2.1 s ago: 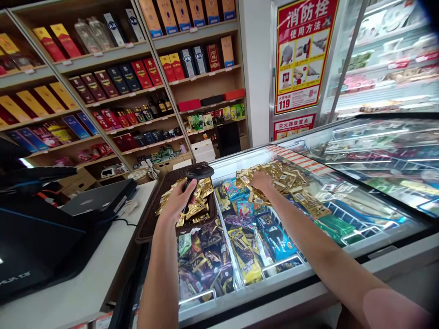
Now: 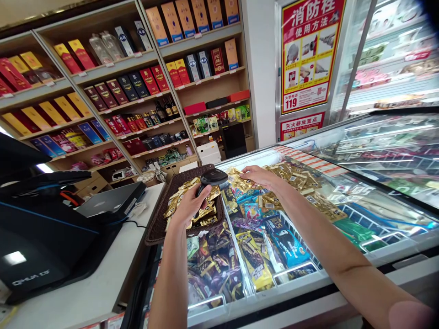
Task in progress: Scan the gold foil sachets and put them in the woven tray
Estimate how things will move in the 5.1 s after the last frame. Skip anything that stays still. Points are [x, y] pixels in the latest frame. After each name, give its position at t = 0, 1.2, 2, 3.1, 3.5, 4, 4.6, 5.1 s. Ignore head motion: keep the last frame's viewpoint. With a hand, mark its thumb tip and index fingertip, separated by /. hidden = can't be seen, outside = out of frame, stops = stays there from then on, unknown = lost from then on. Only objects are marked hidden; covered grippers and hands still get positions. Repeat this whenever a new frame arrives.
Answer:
black handheld barcode scanner: [213, 177] [208, 183] [187, 179] [235, 180] [219, 175] stops
gold foil sachet: [239, 180] [236, 181] [210, 186] hidden hidden hidden hidden hidden
gold foil sachet: hidden hidden hidden [255, 179] [262, 173] [248, 167] [243, 172] [244, 170]
left hand: [213, 186]/[207, 196] [208, 191]/[202, 200] [185, 186]/[183, 194] [233, 188]/[226, 198] [216, 183]/[214, 192] [212, 182]/[210, 191] [216, 181]/[214, 188] [218, 182]/[215, 191]
right hand: [236, 177]/[241, 177] [236, 178]/[239, 178] [211, 181]/[213, 179] [271, 193]/[268, 187] [262, 172]/[261, 168] [256, 170]/[257, 165] [249, 173]/[250, 167] [251, 171]/[249, 168]

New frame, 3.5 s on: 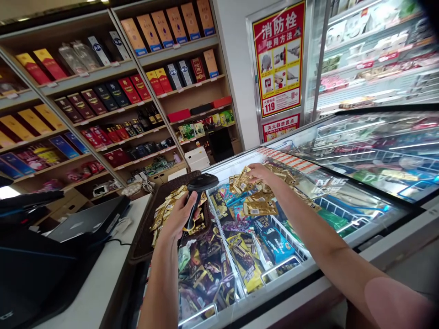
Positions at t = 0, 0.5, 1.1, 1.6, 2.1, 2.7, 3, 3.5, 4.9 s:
black handheld barcode scanner: [202, 184] [198, 183] [198, 180] [200, 181] [205, 183] [205, 183] [190, 181] [152, 186] [204, 185]
gold foil sachet: [246, 176] [232, 172] [227, 178] [228, 176] [228, 176] [228, 176] [225, 181] [192, 196] hidden
left hand: [198, 193]/[198, 202] [194, 192]/[194, 201] [198, 190]/[198, 197] [201, 191]/[199, 200] [206, 192]/[204, 201] [206, 193]/[203, 201] [191, 191]/[189, 200] [151, 196]/[156, 206] [202, 193]/[200, 203]
right hand: [246, 176]/[245, 172] [240, 175]/[240, 170] [233, 178]/[234, 173] [235, 177]/[233, 173] [234, 176]/[233, 172] [233, 178]/[233, 173] [232, 182]/[231, 178] [197, 195]/[197, 188] [230, 182]/[233, 177]

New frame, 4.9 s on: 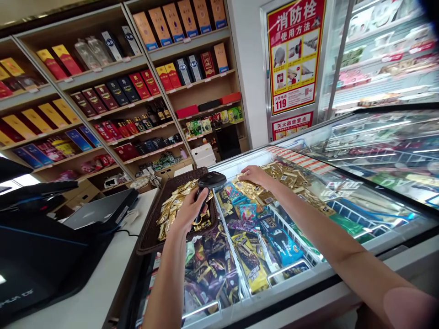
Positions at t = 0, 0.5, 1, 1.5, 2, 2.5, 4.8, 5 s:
black handheld barcode scanner: [211, 181] [210, 179] [214, 180] [213, 181] [202, 181] [205, 179] [188, 177] [188, 178]
gold foil sachet: [246, 187] [240, 181] [242, 180] [240, 181] [229, 172] [231, 174] hidden hidden
left hand: [210, 188]/[207, 198] [208, 188]/[208, 195] [213, 189]/[211, 197] [211, 190]/[208, 199] [200, 190]/[198, 201] [205, 188]/[204, 196] [187, 185]/[187, 196] [187, 185]/[187, 195]
right hand: [237, 179]/[240, 174] [232, 171]/[232, 170] [234, 170]/[232, 168] [232, 172]/[231, 170] [227, 175]/[227, 172] [230, 168]/[232, 170] unknown

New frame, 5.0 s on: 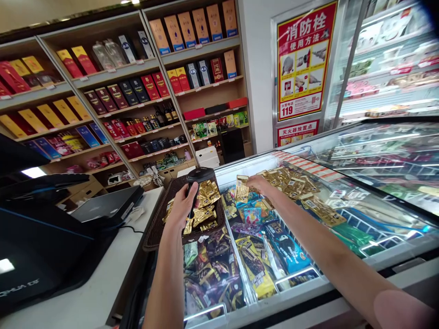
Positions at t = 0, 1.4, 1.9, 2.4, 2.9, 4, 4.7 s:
black handheld barcode scanner: [200, 175] [202, 176] [202, 177] [198, 177] [195, 176] [204, 178] [209, 178]
gold foil sachet: [242, 188] [227, 172] [227, 173] [226, 173] [224, 173] hidden hidden
right hand: [243, 185]/[245, 184] [234, 175]/[237, 171] [232, 175]/[237, 171] [231, 175]/[238, 172] [232, 175]/[237, 172] [258, 188]/[265, 181] [239, 179]/[242, 177]

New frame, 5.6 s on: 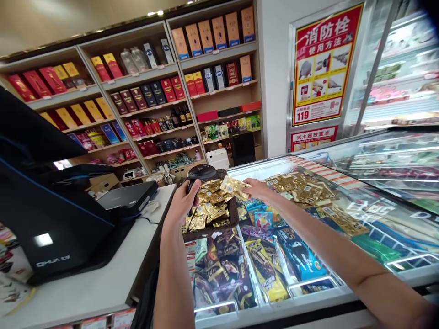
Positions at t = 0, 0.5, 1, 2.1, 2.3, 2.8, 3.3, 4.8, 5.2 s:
black handheld barcode scanner: [201, 173] [199, 173] [221, 175] [225, 174] [226, 175] [229, 175] [229, 176] [255, 176] [242, 179]
gold foil sachet: [235, 187] [222, 193] hidden hidden hidden hidden hidden hidden hidden
gold foil sachet: hidden [260, 188] [260, 190] [255, 175] [255, 175] [255, 176] [255, 176] hidden hidden
gold foil sachet: hidden hidden hidden hidden hidden hidden hidden [282, 199] [264, 186]
left hand: [202, 180]/[198, 191] [200, 180]/[196, 191] [221, 184]/[215, 194] [225, 184]/[219, 192] [226, 184]/[220, 193] [228, 185]/[221, 194] [229, 185]/[222, 195] [258, 185]/[252, 194] [243, 189]/[239, 197]
right hand: [238, 190]/[241, 188] [228, 187]/[230, 180] [260, 196]/[262, 189] [255, 175]/[254, 171] [255, 174]/[254, 171] [255, 175]/[254, 171] [255, 175]/[253, 171] [288, 202]/[281, 197] [261, 179]/[260, 182]

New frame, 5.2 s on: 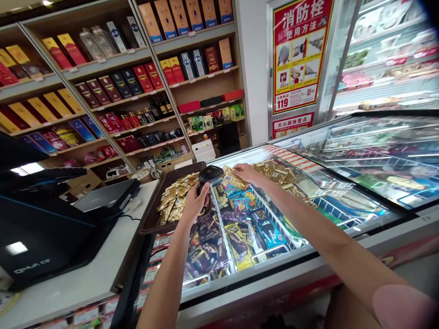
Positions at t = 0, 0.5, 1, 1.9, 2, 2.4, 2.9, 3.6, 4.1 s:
black handheld barcode scanner: [210, 175] [215, 183] [217, 188] [182, 203] [172, 207] [177, 194] [214, 181] [213, 186] [215, 185]
gold foil sachet: [235, 177] [237, 180] [237, 181] [200, 189] [193, 190] hidden hidden hidden hidden
gold foil sachet: hidden hidden hidden hidden hidden hidden [274, 174] [244, 174] [241, 180]
left hand: [209, 183]/[208, 191] [214, 193]/[211, 202] [217, 199]/[213, 208] [182, 215]/[182, 225] [171, 219]/[172, 230] [175, 206]/[175, 217] [212, 193]/[209, 202] [213, 197]/[210, 205] [216, 196]/[214, 202]
right hand: [232, 171]/[232, 174] [234, 173]/[234, 176] [236, 175]/[236, 178] [202, 187]/[202, 190] [193, 192]/[193, 195] [214, 183]/[212, 180] [270, 181]/[281, 167] [248, 177]/[248, 169] [245, 180]/[243, 173]

